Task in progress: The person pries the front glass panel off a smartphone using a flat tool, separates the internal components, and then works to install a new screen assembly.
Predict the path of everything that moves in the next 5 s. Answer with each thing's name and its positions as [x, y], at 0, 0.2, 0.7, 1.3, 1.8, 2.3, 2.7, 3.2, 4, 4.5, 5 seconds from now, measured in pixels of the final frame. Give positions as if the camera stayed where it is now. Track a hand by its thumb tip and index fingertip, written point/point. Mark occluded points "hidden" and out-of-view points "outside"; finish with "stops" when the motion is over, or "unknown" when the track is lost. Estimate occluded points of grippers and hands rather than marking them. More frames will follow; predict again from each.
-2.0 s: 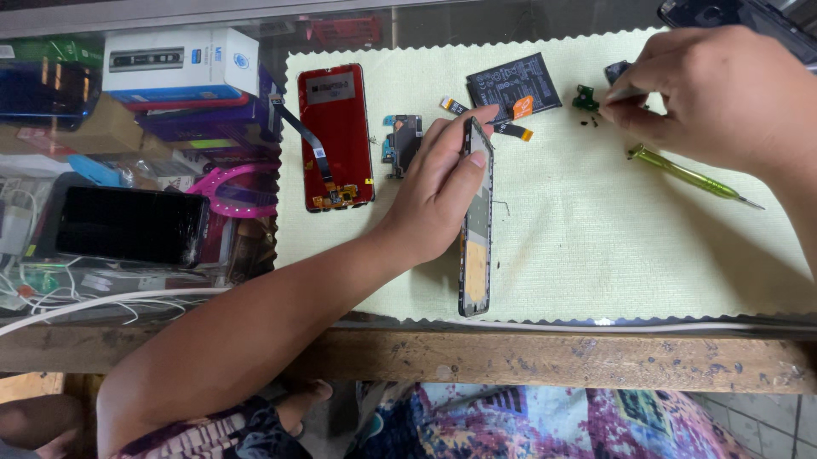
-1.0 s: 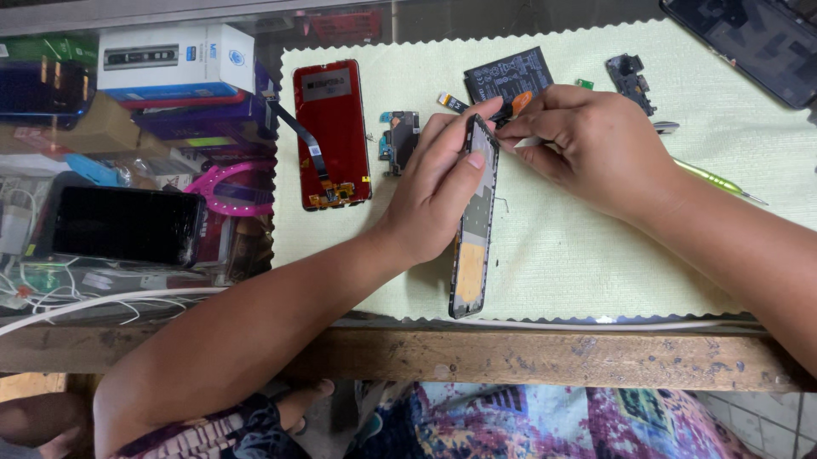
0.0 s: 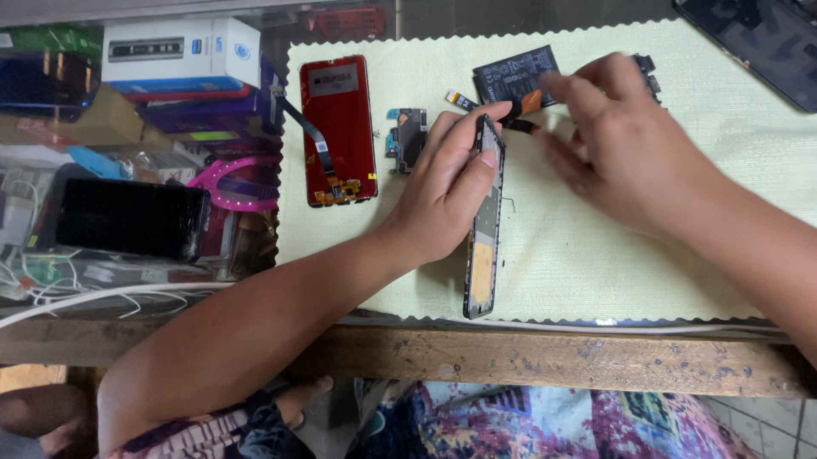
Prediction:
smartphone mid-frame with copper patch: [485, 219] [485, 214] [480, 197] [526, 183] [539, 181] [537, 182] [538, 183] [538, 185] [543, 182] [557, 177] hidden
slim silver utility knife: [572, 148] [547, 125] [780, 53] [603, 160] [792, 114] [785, 111] [790, 108] [785, 113] [787, 112] [788, 99] [783, 94]
left hand: [488, 155]/[506, 107] [481, 150]/[503, 107] [497, 135]/[497, 151] [533, 209]/[530, 109] [533, 206]/[546, 95] [532, 206]/[549, 96] [531, 208]/[551, 100] [531, 209]/[548, 101] [533, 206]/[551, 101] [530, 191]/[565, 99] [521, 184]/[578, 110]
right hand: [544, 155]/[537, 102] [576, 148]/[536, 102] [597, 140]/[576, 132] [625, 157]/[622, 150] [614, 166]/[601, 156] [604, 169]/[596, 156] [615, 166]/[596, 157] [612, 169]/[593, 159] [607, 166]/[600, 158] [621, 166]/[595, 157] [621, 161]/[597, 159]

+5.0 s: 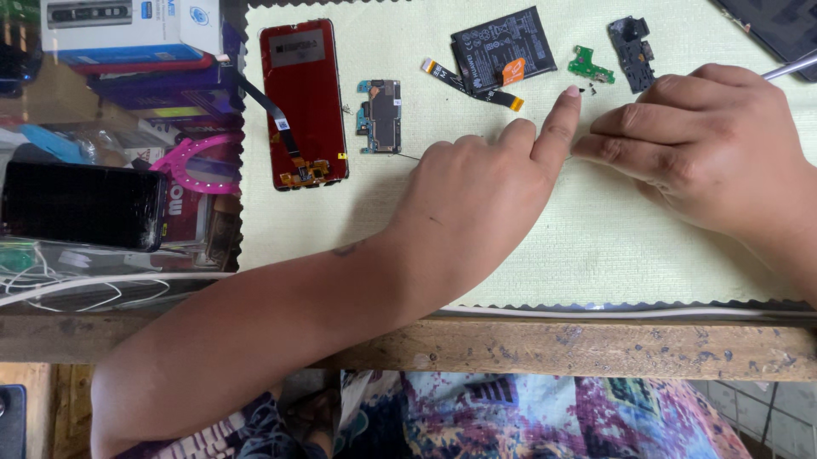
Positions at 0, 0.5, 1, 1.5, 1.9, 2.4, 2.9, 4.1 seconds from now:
slim silver utility knife: [789, 69] [783, 77] [781, 83] [787, 90] [792, 120] [788, 86] [798, 84] [787, 90]
right hand: [611, 145]/[585, 144] [609, 152]/[581, 144] [609, 154]/[591, 148] [604, 155]/[586, 146] [601, 163]/[581, 148] [618, 166]/[588, 161] [609, 166]/[593, 156] [604, 166]/[580, 156]

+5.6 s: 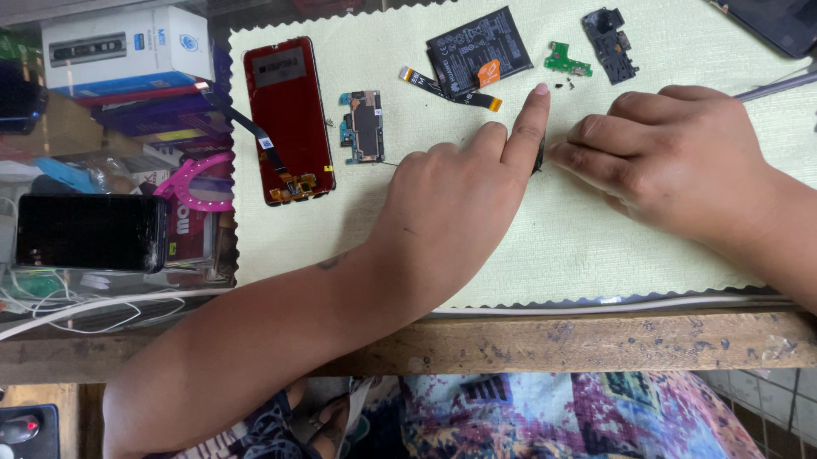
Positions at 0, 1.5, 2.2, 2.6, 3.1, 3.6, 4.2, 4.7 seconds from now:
smartphone mid-frame with copper patch: [539, 158] [418, 203] [452, 205] [469, 222] stops
slim silver utility knife: [772, 88] [749, 85] [773, 83] [579, 123] [556, 126] [539, 138] [671, 104] [553, 133]
left hand: [490, 174]/[536, 91] [420, 174]/[433, 97] [445, 175]/[431, 105] [470, 194]/[452, 110] [478, 200]/[465, 117] [489, 215]/[495, 102] [496, 198]/[502, 117] [495, 201]/[503, 117]
right hand: [597, 157]/[565, 147] [556, 144]/[548, 128] [582, 146]/[579, 126] [550, 136]/[536, 119] [530, 139]/[526, 122] [519, 154]/[523, 128] [507, 153]/[523, 129] [510, 148]/[522, 122]

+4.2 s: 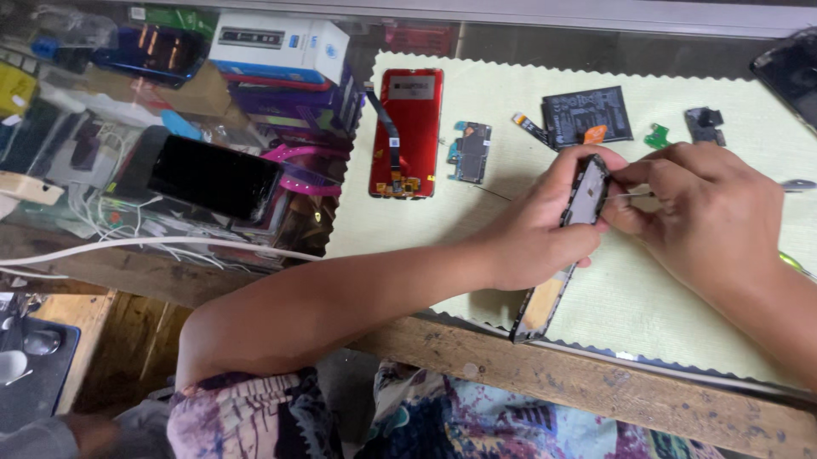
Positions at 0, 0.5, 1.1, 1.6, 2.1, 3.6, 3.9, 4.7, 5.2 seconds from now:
slim silver utility knife: [794, 186] [664, 189] [652, 194] [647, 195] [805, 183] [641, 189] [642, 189] [736, 174] [734, 179]
left hand: [595, 235]/[622, 164] [594, 237]/[623, 164] [586, 234]/[613, 166] [586, 236]/[619, 164] [588, 232]/[622, 166] [587, 233]/[611, 162] [586, 233]/[609, 162] [584, 198]/[616, 165] [586, 186]/[616, 165]
right hand: [612, 198]/[635, 180] [618, 194]/[634, 174] [626, 203]/[624, 186] [628, 206]/[628, 183] [616, 202]/[631, 185] [625, 198]/[618, 182] [624, 200]/[622, 183] [725, 187]/[722, 164] [736, 192]/[748, 169]

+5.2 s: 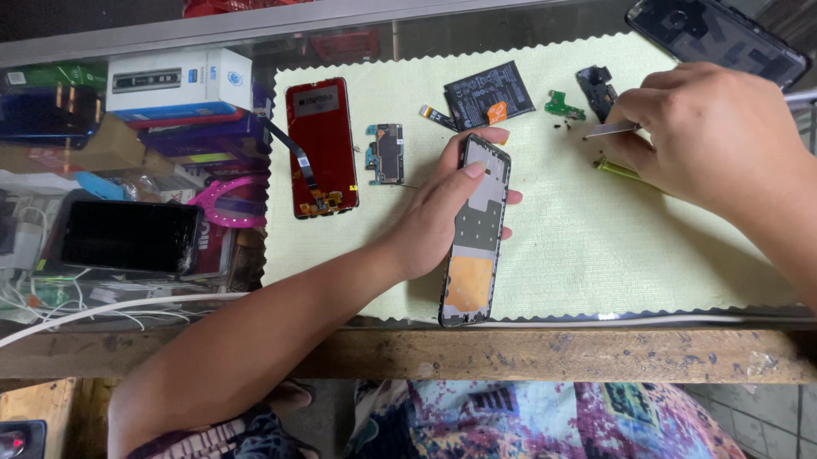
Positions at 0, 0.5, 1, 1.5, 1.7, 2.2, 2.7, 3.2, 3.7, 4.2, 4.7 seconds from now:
smartphone mid-frame with copper patch: [476, 231] [429, 235] [429, 232] [461, 234] [471, 236] stops
slim silver utility knife: [613, 129] [584, 142] [554, 156] [524, 169] [677, 151] [656, 156] [652, 149] [649, 159] [656, 165] [656, 178] [653, 168]
left hand: [475, 166]/[502, 138] [414, 171]/[441, 135] [423, 172]/[451, 140] [454, 179]/[474, 147] [478, 181]/[475, 135] [479, 180]/[474, 143] [477, 183]/[474, 144] stops
right hand: [617, 140]/[622, 117] [583, 259]/[512, 169] [483, 428]/[420, 407] [548, 176]/[535, 164] [529, 173]/[520, 161] [515, 171]/[502, 161] [517, 178]/[505, 169] [510, 175]/[504, 165] [514, 176]/[502, 167] stops

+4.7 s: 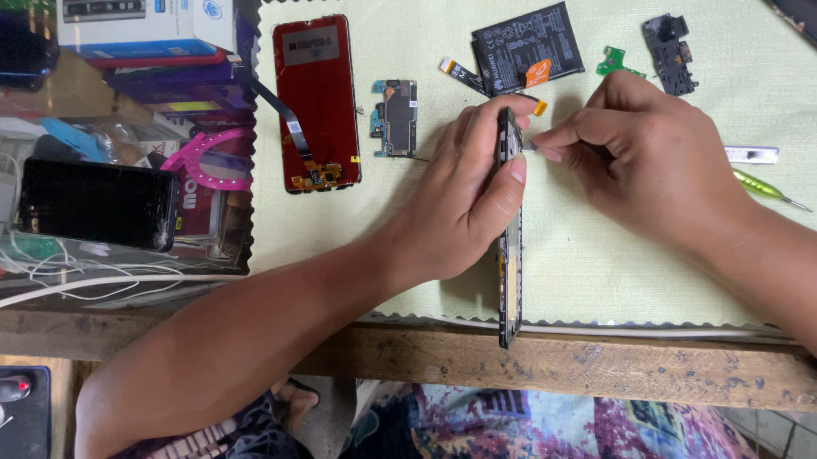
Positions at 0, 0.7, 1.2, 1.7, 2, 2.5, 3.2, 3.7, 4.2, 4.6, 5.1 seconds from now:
slim silver utility knife: [749, 154] [746, 149] [745, 153] [747, 154] [745, 147] [744, 128] [742, 125] [756, 135] [745, 179] [748, 155] [745, 154]
right hand: [559, 155]/[550, 146] [559, 156]/[550, 145] [560, 152]/[554, 141] [562, 155]/[560, 146] [560, 159]/[558, 149] [563, 174]/[556, 164] [558, 169]/[553, 161] [559, 166]/[557, 154] [559, 176]/[546, 166] [558, 181]/[548, 169] [554, 183]/[556, 170]

